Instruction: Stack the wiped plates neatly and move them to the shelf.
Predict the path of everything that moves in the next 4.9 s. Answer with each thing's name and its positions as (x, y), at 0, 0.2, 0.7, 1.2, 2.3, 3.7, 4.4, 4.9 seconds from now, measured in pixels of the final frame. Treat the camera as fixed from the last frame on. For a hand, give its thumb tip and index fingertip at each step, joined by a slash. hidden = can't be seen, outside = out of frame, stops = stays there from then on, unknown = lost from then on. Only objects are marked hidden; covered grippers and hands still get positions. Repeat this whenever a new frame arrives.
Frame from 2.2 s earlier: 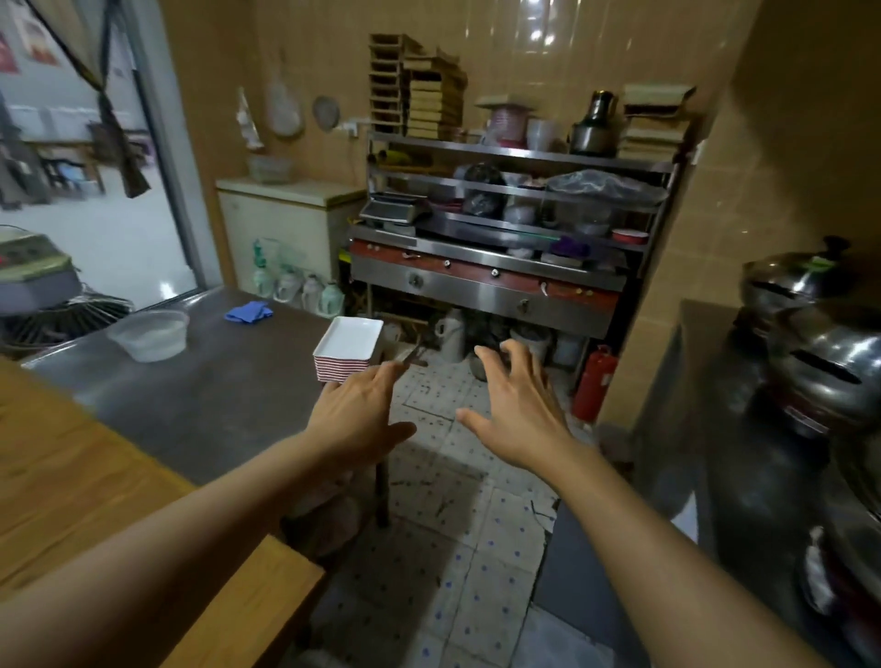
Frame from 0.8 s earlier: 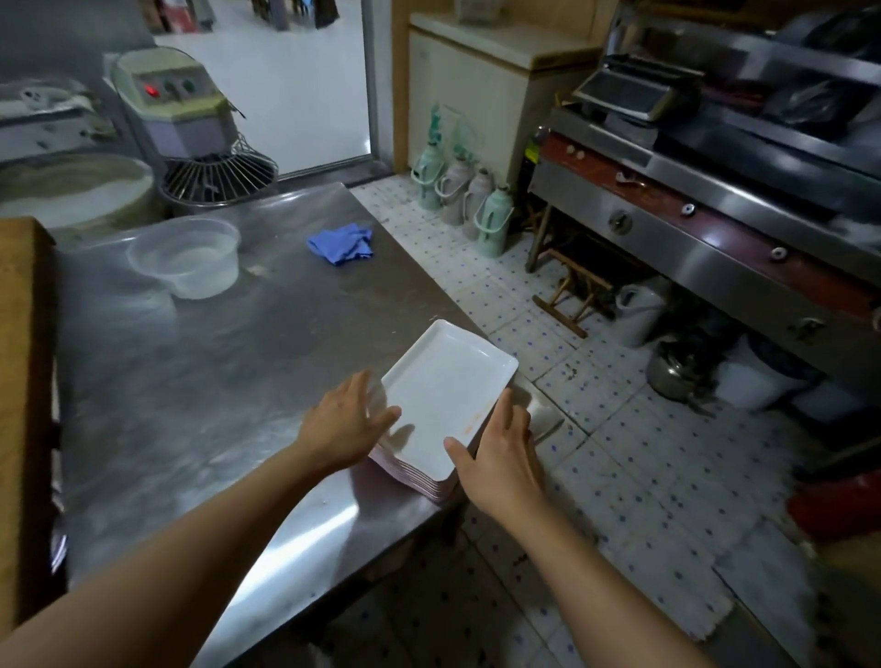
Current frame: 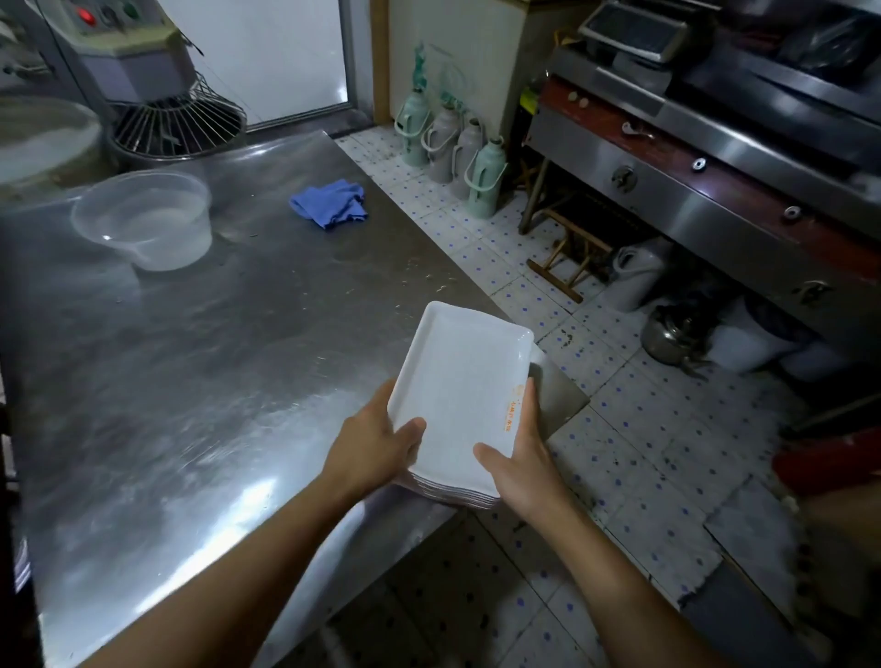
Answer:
stack of white and red rectangular plates: (460, 399) (460, 417) (462, 422) (466, 426) hidden hidden hidden hidden
left hand: (419, 418)/(407, 375) (430, 450)/(401, 404) (444, 471)/(415, 394) (444, 485)/(419, 392) unknown
right hand: (481, 447)/(528, 372) (495, 452)/(516, 365) (493, 457)/(513, 374) (498, 458)/(509, 372) unknown

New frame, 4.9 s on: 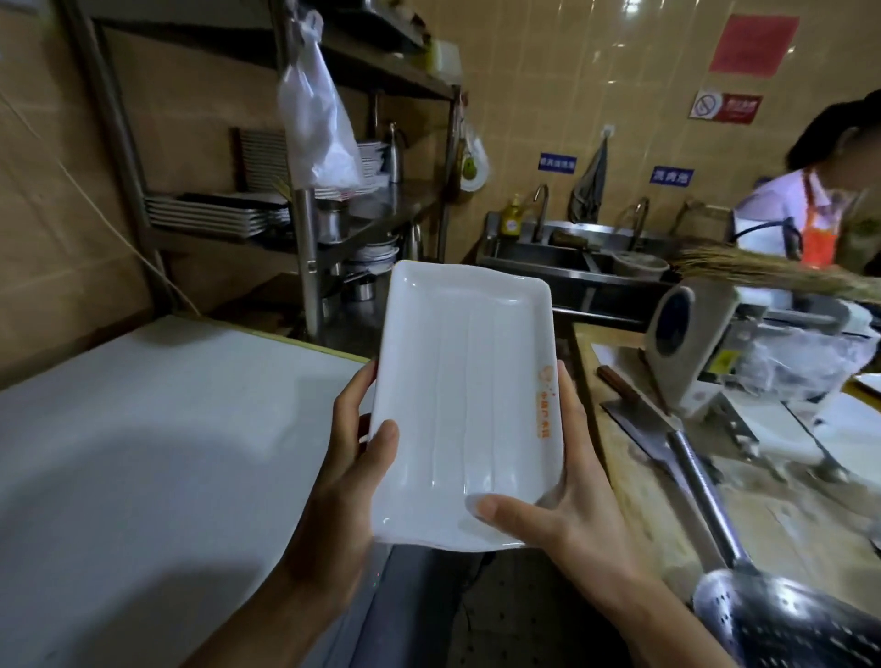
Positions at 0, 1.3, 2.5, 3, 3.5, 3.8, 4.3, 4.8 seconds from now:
stack of white and red rectangular plates: (467, 405) (456, 201) (397, 164) (370, 148) (357, 151) stops
left hand: (390, 430)/(376, 363) (440, 202)/(428, 188) (386, 165)/(383, 153) (362, 145)/(350, 138) (351, 149)/(339, 142) (350, 148)/(340, 145) (352, 146)/(344, 147) (376, 145)/(348, 131)
right hand: (468, 511)/(552, 356) (462, 226)/(474, 185) (406, 171)/(400, 151) (379, 148)/(365, 133) (363, 144)/(352, 139) (364, 134)/(359, 138) (371, 177)/(361, 141) (367, 169)/(361, 141)

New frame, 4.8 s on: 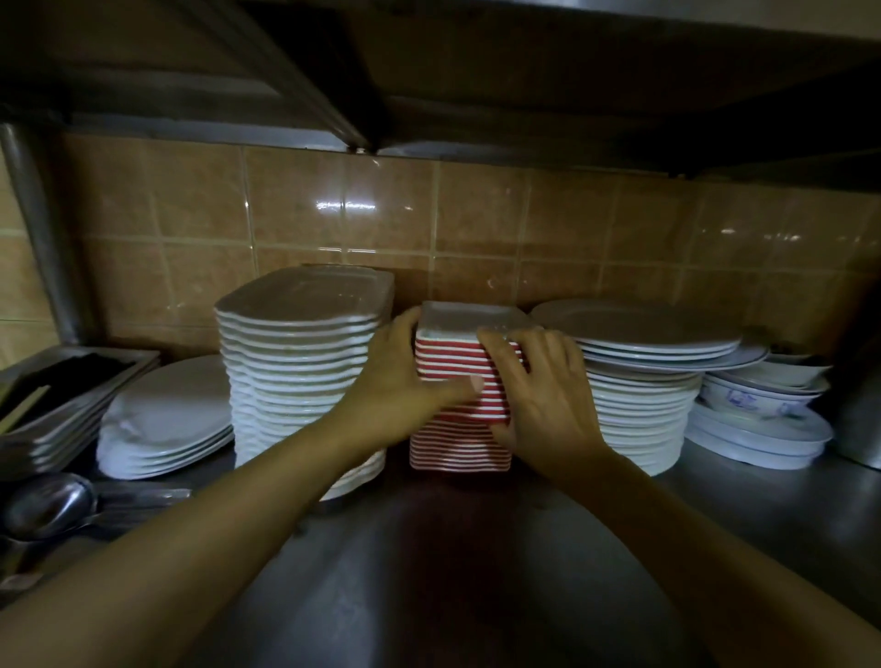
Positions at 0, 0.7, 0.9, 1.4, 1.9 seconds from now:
stack of white and red rectangular plates: (467, 362) (477, 355) (474, 349) stops
left hand: (487, 371)/(427, 304) (435, 414)/(441, 354) (439, 399)/(443, 338) (438, 394)/(442, 334) (431, 397)/(439, 328)
right hand: (495, 428)/(497, 339) (505, 412)/(496, 324) (498, 398)/(488, 317) (492, 394)/(481, 321) (493, 406)/(490, 322)

